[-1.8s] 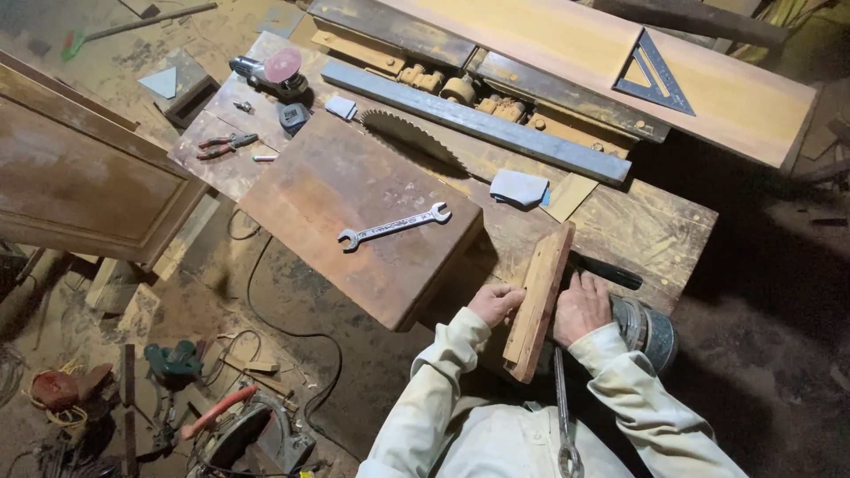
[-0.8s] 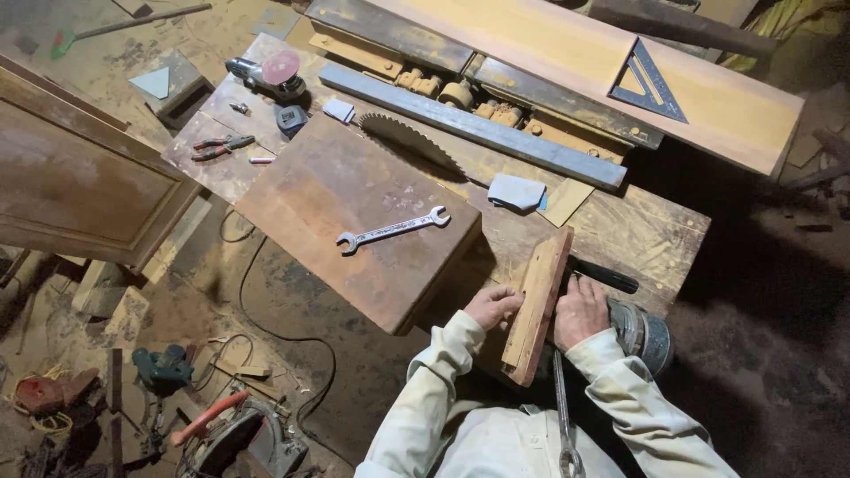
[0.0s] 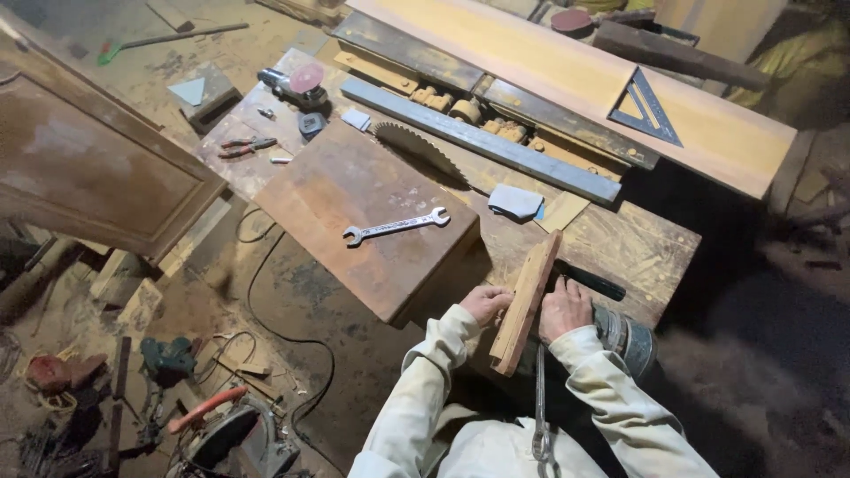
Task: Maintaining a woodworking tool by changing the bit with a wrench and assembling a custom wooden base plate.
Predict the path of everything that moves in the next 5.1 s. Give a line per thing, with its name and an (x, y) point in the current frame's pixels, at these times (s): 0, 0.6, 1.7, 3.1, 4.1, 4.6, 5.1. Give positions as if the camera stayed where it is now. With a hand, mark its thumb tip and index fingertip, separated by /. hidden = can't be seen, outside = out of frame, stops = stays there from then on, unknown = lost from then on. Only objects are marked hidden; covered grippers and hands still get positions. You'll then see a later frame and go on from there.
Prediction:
black collet nut: hidden hidden hidden hidden (492, 310) (473, 425) (450, 428)
left hand: (514, 299)/(513, 302) (518, 301)/(513, 306) (518, 300)/(514, 303) (518, 298)/(511, 301) (474, 309)/(476, 308) (475, 427)/(467, 416) (465, 435)/(457, 428)
right hand: (547, 316)/(552, 307) (554, 312)/(558, 299) (556, 314)/(561, 310) (552, 312)/(556, 304) (473, 318)/(475, 298) (468, 438)/(483, 436) (472, 440)/(478, 453)

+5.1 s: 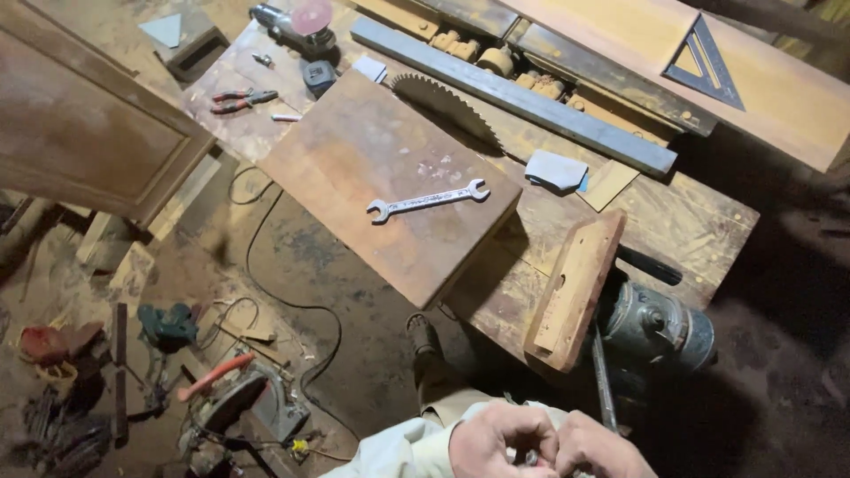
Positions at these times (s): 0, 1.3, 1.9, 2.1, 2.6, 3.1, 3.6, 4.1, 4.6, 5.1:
silver double open-end wrench: (428, 200) (374, 242) (340, 206) (337, 199) (286, 212) (330, 186) (295, 212) (325, 181) (309, 187) (303, 178)
red router bit: hidden (459, 287) (394, 216) (382, 204) (382, 197) (381, 202) (380, 196) (377, 193) (378, 191) (365, 160)
black collet nut: (534, 459) (451, 277) (391, 208) (381, 194) (380, 186) (377, 189) (377, 185) (376, 183) (374, 181) (379, 160)
left hand: (555, 471)/(541, 460) (349, 273)/(359, 258) (302, 215)/(318, 194) (295, 208)/(315, 184) (273, 192)/(257, 194) (288, 188)/(308, 171) (280, 193)/(284, 187) (285, 178)/(300, 158) (272, 176)/(278, 164) (273, 167)/(264, 173)
right hand: outside (462, 272)/(467, 276) (393, 220)/(397, 220) (383, 208)/(388, 206) (378, 198)/(388, 198) (374, 202)/(388, 201) (372, 197)/(384, 195) (375, 196)/(385, 194) (374, 191)/(384, 193) (383, 191)/(391, 190)

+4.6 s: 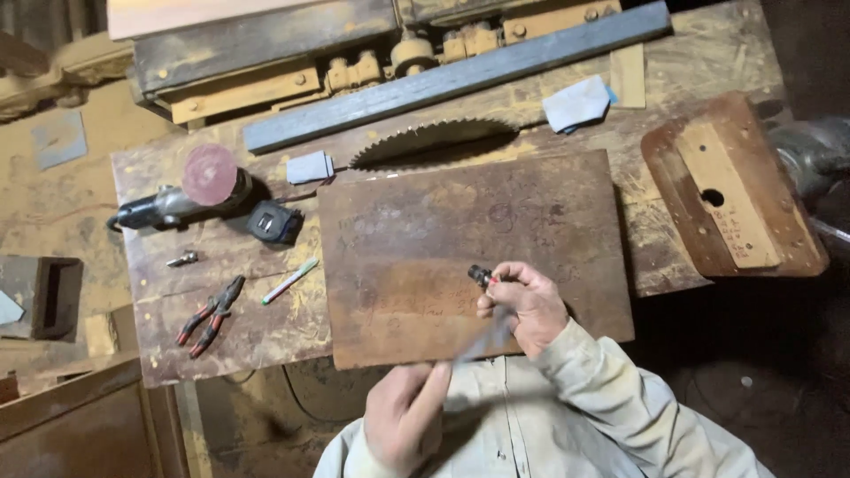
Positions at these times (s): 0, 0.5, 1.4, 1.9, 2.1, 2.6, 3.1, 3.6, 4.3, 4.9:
silver double open-end wrench: (467, 353) (432, 346) (364, 283) (410, 310) (430, 315) (433, 312) (450, 379) (422, 312) (380, 306) (366, 271)
red router bit: (494, 280) (440, 263) (431, 244) (480, 265) (486, 263) (472, 274) (474, 268) (469, 275) (462, 270) (460, 277)
black collet nut: (479, 275) (454, 250) (450, 247) (467, 263) (478, 260) (464, 269) (467, 262) (466, 267) (289, 317) (289, 317)
left hand: (430, 385)/(439, 373) (412, 373)/(409, 388) (367, 326)/(350, 298) (396, 345)/(387, 315) (403, 355)/(402, 326) (404, 364)/(412, 330) (416, 378)/(404, 404) (394, 368)/(402, 333) (366, 336)/(362, 307) (392, 334)/(393, 308)
right hand: (493, 284)/(499, 275) (493, 275)/(497, 267) (418, 253)/(420, 241) (472, 269)/(470, 255) (483, 271)/(484, 260) (471, 278)/(474, 272) (469, 273)/(472, 268) (461, 285)/(467, 275) (460, 280)/(466, 269) (462, 287)/(463, 271)

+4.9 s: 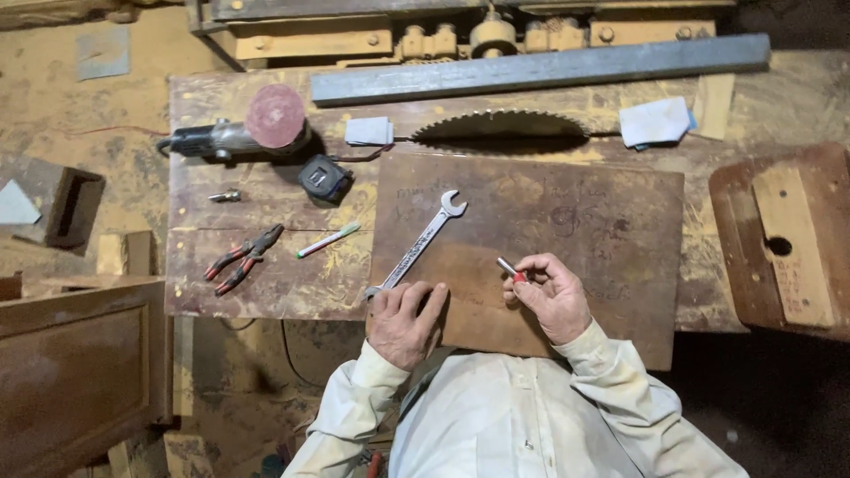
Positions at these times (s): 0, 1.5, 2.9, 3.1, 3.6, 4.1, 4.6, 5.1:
silver double open-end wrench: (417, 247) (287, 259) hidden (278, 266) stops
red router bit: (513, 272) (514, 337) (633, 319) (625, 315) (605, 320) (593, 330) (590, 332) (603, 330)
brown hinged wooden box lid: (526, 256) (535, 261) (504, 83) (511, 90) stops
left hand: (436, 314)/(445, 288) (263, 295)/(263, 277) (384, 119)/(378, 91) (463, 247)/(465, 247) (486, 298)/(490, 273) (480, 297)/(485, 275) (473, 295)/(480, 275) (432, 272)/(443, 259)
right hand: (514, 282)/(517, 267) (480, 361)/(512, 360) (643, 330)/(633, 314) (646, 317)/(626, 309) (605, 320)/(595, 314) (581, 327)/(585, 319) (592, 343)/(592, 326) (603, 337)/(604, 324)

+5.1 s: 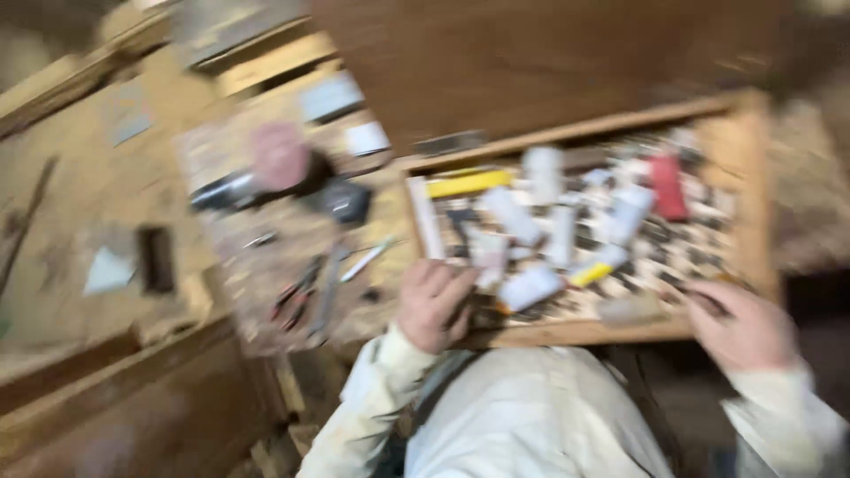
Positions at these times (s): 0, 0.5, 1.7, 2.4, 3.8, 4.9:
black collet nut: (371, 295) (371, 295) (372, 336) (426, 339) (432, 366) (394, 349)
silver metal router bit: (260, 240) hidden (303, 350) (361, 350) (375, 367) (390, 339)
left hand: (470, 292)/(478, 274) (264, 253)/(260, 220) (320, 352)/(300, 335) (364, 355)/(382, 340) (382, 370)/(393, 365) (383, 341)/(402, 332)
right hand: (691, 302)/(690, 286) (615, 298)/(618, 282) (368, 344)/(363, 328) (427, 348)/(423, 327) (435, 373)/(425, 352) (381, 365)/(372, 338)

